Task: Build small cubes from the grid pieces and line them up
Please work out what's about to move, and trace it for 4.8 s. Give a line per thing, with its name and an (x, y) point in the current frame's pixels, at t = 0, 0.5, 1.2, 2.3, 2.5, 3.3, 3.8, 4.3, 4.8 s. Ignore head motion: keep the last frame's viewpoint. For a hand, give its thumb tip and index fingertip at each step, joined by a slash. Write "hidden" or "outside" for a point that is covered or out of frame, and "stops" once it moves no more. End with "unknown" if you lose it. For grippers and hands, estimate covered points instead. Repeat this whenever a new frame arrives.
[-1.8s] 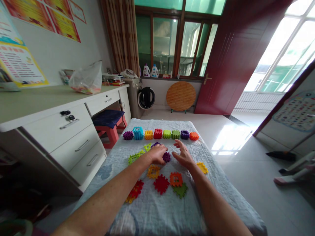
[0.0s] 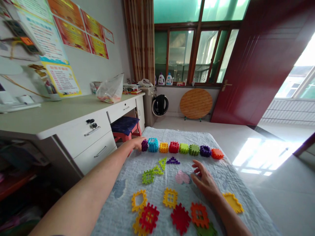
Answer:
green lattice square piece: (148, 177) (148, 177) (148, 177) (141, 177) (141, 177) (180, 184) (179, 181) (199, 147) (194, 149)
left hand: (140, 151)/(146, 145) (139, 151)/(144, 136) (147, 177)/(150, 170) (145, 178)/(146, 173) (145, 180)/(144, 169) (181, 184)/(183, 164) (144, 166)/(146, 162) stops
right hand: (193, 175)/(192, 162) (194, 175)/(192, 162) (193, 176)/(190, 167) (194, 176)/(191, 168) (194, 177)/(191, 169) (194, 176)/(190, 169) (178, 192)/(176, 175) (199, 150)/(197, 143) (192, 154)/(191, 145)

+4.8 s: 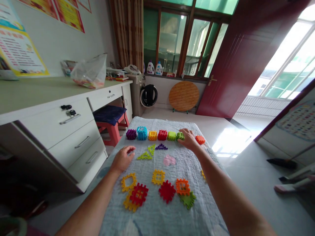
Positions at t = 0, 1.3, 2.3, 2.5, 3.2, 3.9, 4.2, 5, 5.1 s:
green solid square piece: (188, 199) (183, 181) (184, 171) (182, 149) (180, 134) stops
red window square piece: (139, 194) (139, 194) (139, 194) (139, 194) (139, 194) (139, 194) (139, 194) (156, 172) (156, 168)
yellow window square piece: (158, 177) (158, 177) (158, 177) (158, 177) (158, 177) (158, 177) (158, 177) (168, 166) (169, 165)
left hand: (134, 153)/(135, 149) (133, 153)/(135, 150) (133, 153)/(135, 150) (134, 153)/(135, 150) (134, 153)/(135, 150) (134, 153)/(136, 150) (138, 158)/(141, 154) (153, 177)/(155, 174) (154, 172)/(154, 172)
right hand: (179, 140)/(178, 132) (189, 188)/(188, 190) (186, 179)/(182, 163) (182, 154)/(182, 146) (182, 140)/(180, 132) (175, 157)/(172, 147) (161, 193)/(159, 174) (169, 169)/(170, 172) (171, 168)/(172, 175)

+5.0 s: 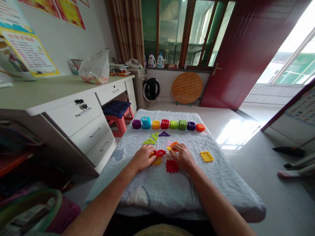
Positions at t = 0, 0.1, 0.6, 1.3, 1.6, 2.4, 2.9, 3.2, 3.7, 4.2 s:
red window square piece: (159, 153) (159, 150) (144, 147) (146, 146) (147, 147) (149, 149) stops
yellow window square piece: (170, 149) (171, 148) (173, 152) (173, 152) (171, 152) (166, 154) (172, 152) (172, 152) (165, 152) hidden
yellow lattice square piece: (157, 161) (157, 161) (157, 161) (157, 161) (157, 161) (166, 156) (172, 153) (172, 153) (165, 154) hidden
yellow round-hole square piece: (140, 154) (140, 154) (140, 154) (140, 154) (151, 153) (155, 153) (157, 157) (157, 156) (155, 151) (169, 152)
left hand: (157, 157)/(158, 155) (157, 153)/(158, 153) (140, 143)/(140, 146) (145, 159)/(153, 150) (149, 156)/(155, 148) (150, 148)/(154, 144) (157, 155)/(157, 146) (158, 163)/(159, 150) (155, 156)/(156, 146) (168, 160)/(171, 148)
right hand: (170, 150)/(171, 153) (172, 149)/(173, 155) (173, 148)/(174, 149) (171, 156)/(170, 147) (158, 171)/(156, 162) (164, 160)/(162, 148) (171, 156)/(171, 145) (171, 157)/(170, 147) (165, 157)/(166, 144) (182, 144)/(180, 140)

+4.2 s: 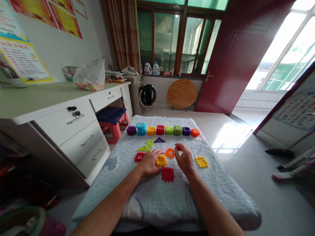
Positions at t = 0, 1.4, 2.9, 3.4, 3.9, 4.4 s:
yellow solid square piece: (201, 162) (198, 158) (156, 160) (156, 159) (157, 158) (155, 155)
left hand: (163, 167)/(165, 154) (159, 166)/(160, 161) (155, 171)/(155, 145) (156, 169)/(156, 149) (155, 160)/(155, 147) (133, 140)/(133, 138)
right hand: (176, 150)/(174, 146) (192, 159)/(193, 149) (156, 168)/(152, 156) (163, 167)/(158, 153) (157, 167)/(156, 152) (157, 163)/(156, 153)

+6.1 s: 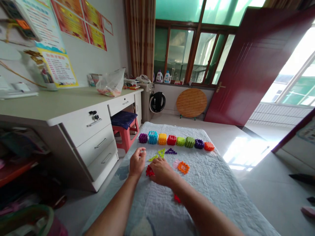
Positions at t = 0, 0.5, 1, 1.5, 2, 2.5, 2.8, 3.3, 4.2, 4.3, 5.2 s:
red window square piece: (150, 171) (165, 170) (165, 170) (169, 169) (169, 170) (169, 170) (169, 170) (167, 170) (167, 172) (166, 171) (172, 138)
red solid square piece: (177, 198) (177, 198) (177, 198) (177, 198) (177, 194) (182, 180) (181, 179) (167, 167) (167, 169) (167, 169) (172, 136)
right hand: (151, 177)/(151, 171) (170, 165)/(164, 164) (172, 169)/(171, 163) (167, 175)/(169, 169) (176, 207)/(174, 190) (183, 179)/(183, 172) (179, 186)/(183, 176) (166, 174)/(170, 166) (166, 176)/(170, 166) (167, 176)/(170, 167) (175, 140)/(173, 131)

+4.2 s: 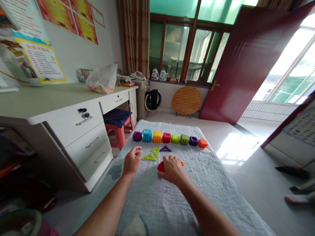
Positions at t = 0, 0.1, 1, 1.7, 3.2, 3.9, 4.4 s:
orange square grid piece: (182, 164) (182, 164) (182, 164) (180, 160) (204, 140) stops
red window square piece: (161, 169) (161, 168) (167, 135) hidden hidden hidden hidden
red solid square piece: (161, 166) (161, 166) (167, 134) stops
right hand: (160, 173)/(164, 164) (161, 174)/(164, 164) (169, 137)/(168, 128) (176, 164)/(176, 156) (208, 145)/(202, 138) (204, 142)/(199, 135) (169, 154)/(164, 148)

